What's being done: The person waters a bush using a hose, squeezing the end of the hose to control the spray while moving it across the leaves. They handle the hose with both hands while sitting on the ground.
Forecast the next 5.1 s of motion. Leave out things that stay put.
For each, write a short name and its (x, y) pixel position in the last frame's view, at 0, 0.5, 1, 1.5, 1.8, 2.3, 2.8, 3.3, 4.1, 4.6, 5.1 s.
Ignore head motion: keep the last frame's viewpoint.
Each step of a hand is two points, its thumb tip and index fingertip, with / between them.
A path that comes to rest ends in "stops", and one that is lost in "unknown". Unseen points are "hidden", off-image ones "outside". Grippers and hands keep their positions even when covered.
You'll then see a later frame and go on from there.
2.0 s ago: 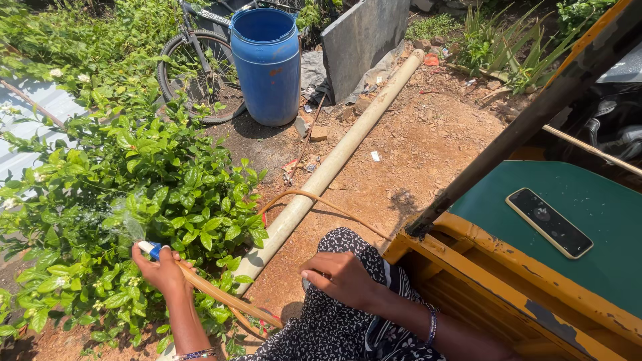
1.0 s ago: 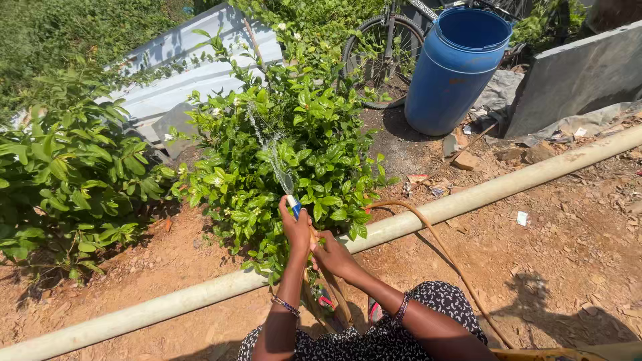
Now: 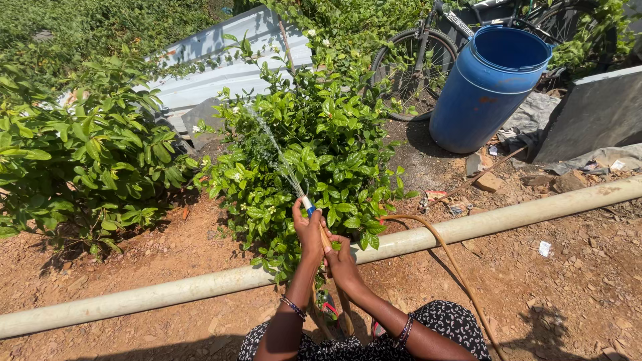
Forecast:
orange garden hose with blue and white tip: (326, 243) (326, 242) (330, 246) (332, 247) (333, 244) (344, 244) (346, 244) (343, 244) (375, 231) stops
left hand: (319, 210)/(304, 197) (320, 211)/(304, 197) (324, 215)/(312, 199) (327, 216)/(315, 199) (328, 210)/(315, 193) (329, 196)/(312, 178) (334, 204)/(322, 185) (332, 199)/(322, 181) (381, 238)/(386, 237) (388, 240)/(393, 244) (385, 241)/(390, 246)
right hand: (328, 247)/(331, 239) (329, 248)/(332, 241) (330, 249)/(332, 244) (331, 248)/(333, 244) (331, 241)/(334, 235) (334, 209)/(335, 195) (337, 208)/(336, 197) (336, 210)/(335, 198) (357, 189)/(358, 172) (358, 195)/(357, 178) (361, 194)/(360, 181)

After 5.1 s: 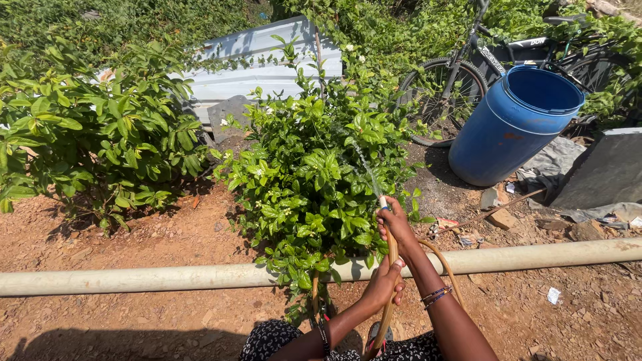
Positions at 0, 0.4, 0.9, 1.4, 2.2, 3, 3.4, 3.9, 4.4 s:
right hand: (381, 211)/(380, 198) (377, 211)/(379, 201) (381, 208)/(383, 199) (386, 206)/(389, 199) (389, 218)/(394, 211) (400, 205)/(407, 196) (391, 208)/(396, 195) (393, 209)/(398, 198) (390, 210)/(393, 195)

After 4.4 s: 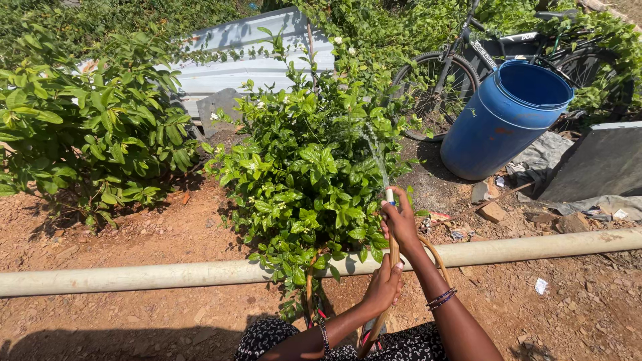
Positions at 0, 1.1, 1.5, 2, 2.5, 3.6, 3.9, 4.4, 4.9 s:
right hand: (384, 204)/(387, 189) (371, 211)/(373, 198) stops

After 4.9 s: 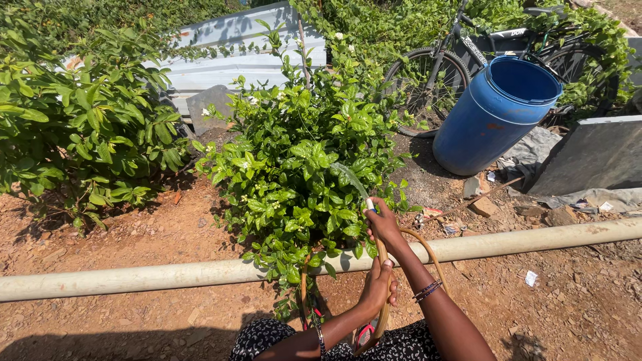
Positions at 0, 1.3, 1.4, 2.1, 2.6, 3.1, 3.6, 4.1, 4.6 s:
orange garden hose with blue and white tip: (381, 250) (383, 256) (381, 259) (381, 264) (381, 264) (381, 263) (383, 258) stops
left hand: (389, 261)/(392, 268) (394, 265)/(395, 268) (395, 268)/(393, 263) (395, 272)/(387, 260) (394, 274)/(391, 269) (393, 271)/(391, 268) stops
right hand: (366, 212)/(367, 202) (355, 219)/(353, 205) (347, 226)/(342, 212) (344, 228)/(340, 214) (345, 225)/(340, 209) (351, 219)/(351, 201) (361, 212)/(361, 195) stops

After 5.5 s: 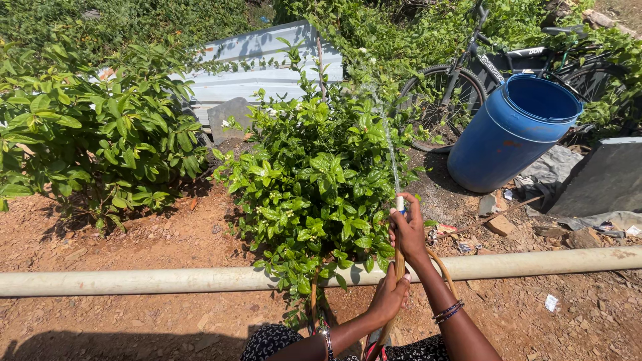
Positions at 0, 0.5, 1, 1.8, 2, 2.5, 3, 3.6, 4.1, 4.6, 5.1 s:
right hand: (393, 211)/(398, 196) (387, 213)/(391, 199) (387, 216)/(390, 203) (381, 219)/(383, 208) (376, 219)/(379, 204) (372, 221)/(371, 206) (372, 222)/(371, 208) (373, 221)/(372, 207) stops

